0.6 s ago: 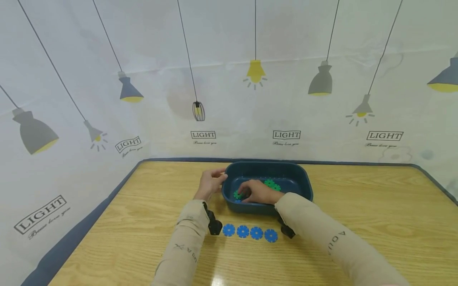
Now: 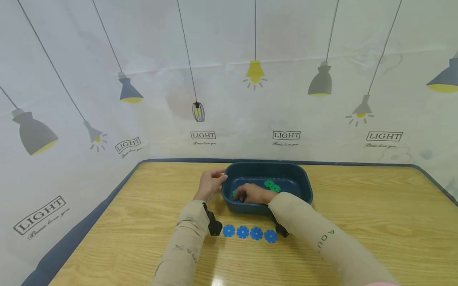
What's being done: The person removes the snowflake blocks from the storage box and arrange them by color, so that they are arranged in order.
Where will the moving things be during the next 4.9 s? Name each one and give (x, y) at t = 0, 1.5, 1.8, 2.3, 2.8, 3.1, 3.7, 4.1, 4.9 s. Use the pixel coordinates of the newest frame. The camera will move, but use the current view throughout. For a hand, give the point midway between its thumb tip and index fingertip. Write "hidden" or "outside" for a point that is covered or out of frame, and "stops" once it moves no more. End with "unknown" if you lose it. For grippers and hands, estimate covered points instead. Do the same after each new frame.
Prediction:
blue snowflake block: hidden (259, 198) (269, 198) (280, 206) (288, 226) (289, 237) stops
right hand: (240, 199) (260, 192) (268, 192) (278, 199) (286, 218) (287, 228) (283, 228) (283, 227) (261, 193)

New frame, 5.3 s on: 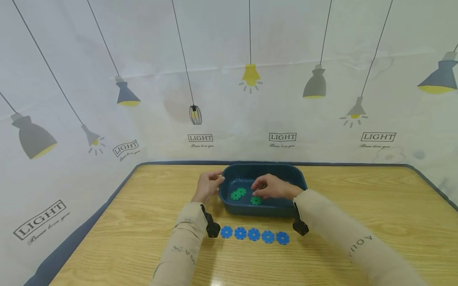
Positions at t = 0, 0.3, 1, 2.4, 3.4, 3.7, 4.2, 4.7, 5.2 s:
green snowflake block: (255, 201) (255, 201) (255, 201) (257, 201) (248, 219) (235, 241) (226, 248) stops
right hand: (253, 190) (253, 192) (254, 198) (258, 197) (247, 212) (234, 232) (226, 238) stops

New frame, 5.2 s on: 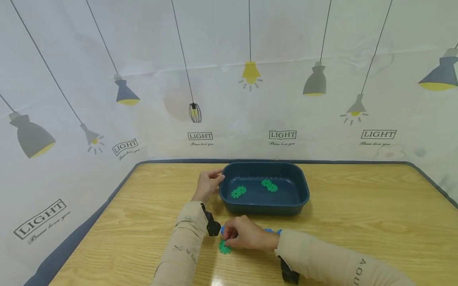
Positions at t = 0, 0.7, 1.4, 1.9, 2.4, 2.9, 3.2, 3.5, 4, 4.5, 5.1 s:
green snowflake block: (266, 183) (266, 183) (266, 183) (266, 183) (265, 184) (266, 186) (267, 187) (268, 188) (266, 189) (258, 195) (251, 221)
right hand: (226, 237) (236, 214) (257, 175) (266, 176) (263, 180) (263, 184) (263, 186) (265, 186) (262, 184) (255, 189) (247, 215)

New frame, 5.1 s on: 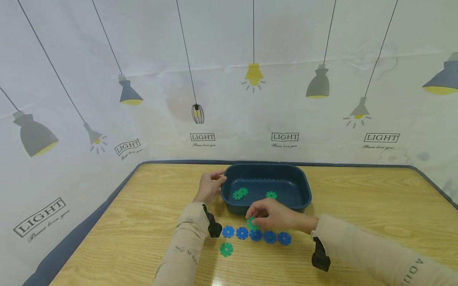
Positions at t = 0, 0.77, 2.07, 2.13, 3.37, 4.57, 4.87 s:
green snowflake block: (253, 223) (243, 245) (243, 251) stops
right hand: (249, 217) (240, 238) (240, 238) (240, 235) (267, 187) (271, 192) (270, 189)

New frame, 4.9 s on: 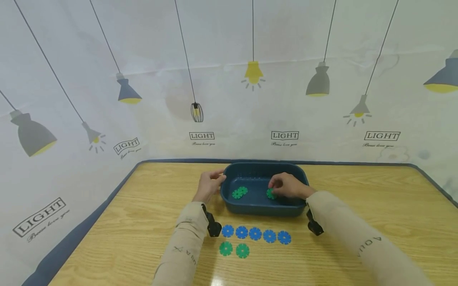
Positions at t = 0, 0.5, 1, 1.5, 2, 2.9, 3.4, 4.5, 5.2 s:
green snowflake block: (270, 194) (267, 192) (267, 206) (264, 238) (259, 247) (258, 251) stops
right hand: (270, 188) (267, 186) (265, 199) (260, 229) (256, 238) (255, 242) (255, 238) (239, 185) (237, 183)

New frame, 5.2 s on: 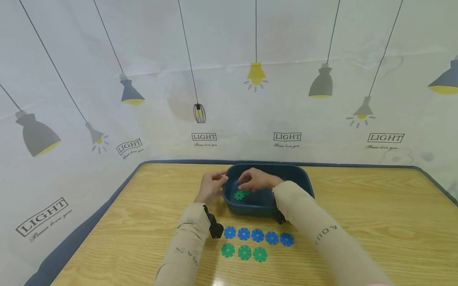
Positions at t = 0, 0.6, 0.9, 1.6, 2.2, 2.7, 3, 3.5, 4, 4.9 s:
green snowflake block: (239, 195) (239, 195) (239, 196) (238, 198) (241, 195) (248, 191) (253, 191) (268, 204) (273, 230) (277, 255)
right hand: (239, 184) (240, 188) (239, 190) (240, 194) (246, 190) (249, 185) (255, 186) (268, 197) (272, 221) (273, 246)

